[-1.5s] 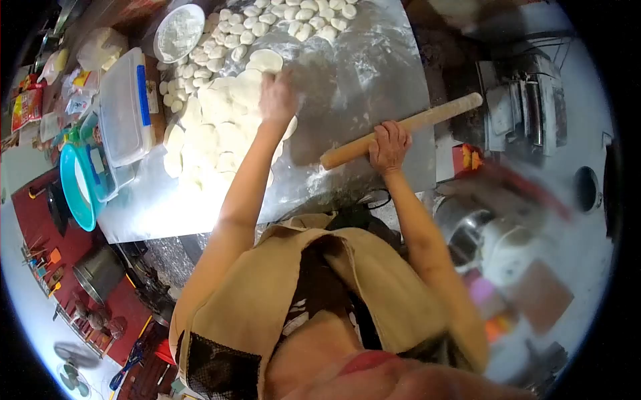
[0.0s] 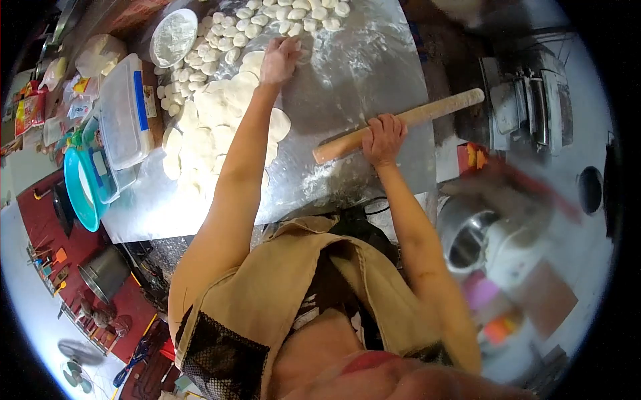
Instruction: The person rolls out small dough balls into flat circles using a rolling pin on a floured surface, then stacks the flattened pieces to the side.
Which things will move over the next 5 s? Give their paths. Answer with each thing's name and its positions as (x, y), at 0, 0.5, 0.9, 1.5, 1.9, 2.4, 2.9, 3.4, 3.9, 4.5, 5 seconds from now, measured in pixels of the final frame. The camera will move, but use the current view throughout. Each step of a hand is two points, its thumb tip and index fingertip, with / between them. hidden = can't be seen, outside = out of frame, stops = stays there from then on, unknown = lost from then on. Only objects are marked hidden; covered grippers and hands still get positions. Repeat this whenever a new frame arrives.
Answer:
wooden rolling pin: (401, 122) (397, 124) (399, 120) (405, 123) (416, 128) (417, 128) (419, 129) (414, 126) (406, 126) stops
small piece of dough: (296, 47) (272, 82) (275, 84) hidden hidden hidden hidden (319, 101) (326, 98) (336, 103) (345, 108)
left hand: (300, 52)/(297, 38) (257, 80)/(249, 65) (179, 40)/(180, 37) (307, 90)/(301, 72) (312, 69)/(308, 56) (318, 91)/(308, 73) (335, 108)/(330, 97) (329, 113)/(313, 84) (328, 114)/(328, 92) (351, 83)/(345, 58) (347, 105)/(339, 99)
right hand: (368, 130)/(372, 122) (367, 131)/(370, 123) (366, 127)/(371, 122) (368, 132)/(372, 123) (382, 141)/(385, 131) (382, 140)/(384, 129) (382, 141)/(384, 129) (380, 140)/(382, 126) (378, 137)/(381, 124) (378, 137)/(382, 124) (359, 97)/(366, 96)

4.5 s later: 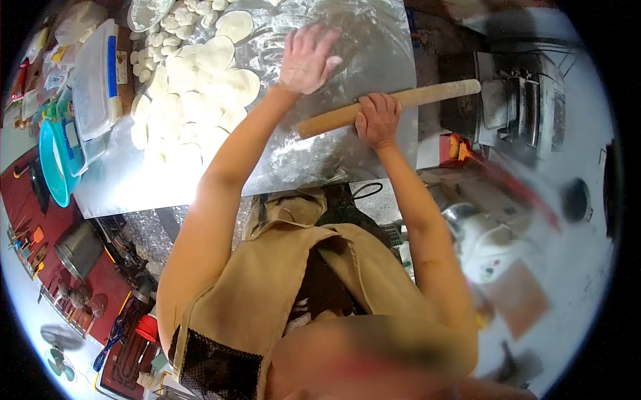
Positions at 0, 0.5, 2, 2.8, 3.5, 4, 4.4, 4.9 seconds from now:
wooden rolling pin: (391, 102) (391, 99) (359, 99) (359, 107) (351, 107) (341, 83) (340, 81) (355, 111)
small piece of dough: (316, 74) (324, 79) (285, 107) (280, 124) (280, 133) (277, 117) (273, 115) (265, 113)
left hand: (333, 51)/(329, 25) (327, 76)/(319, 69) (271, 101)/(268, 100) (267, 116)/(267, 114) (268, 123)/(264, 119) (267, 110)/(264, 106) (259, 107)/(257, 103) (250, 113)/(255, 109)
right hand: (358, 113)/(363, 99) (341, 68)/(349, 68) (309, 102)/(321, 97) (301, 108)/(312, 105) (289, 122)/(307, 116) (277, 84)/(292, 79) (265, 82)/(281, 79) (318, 151)/(311, 130)

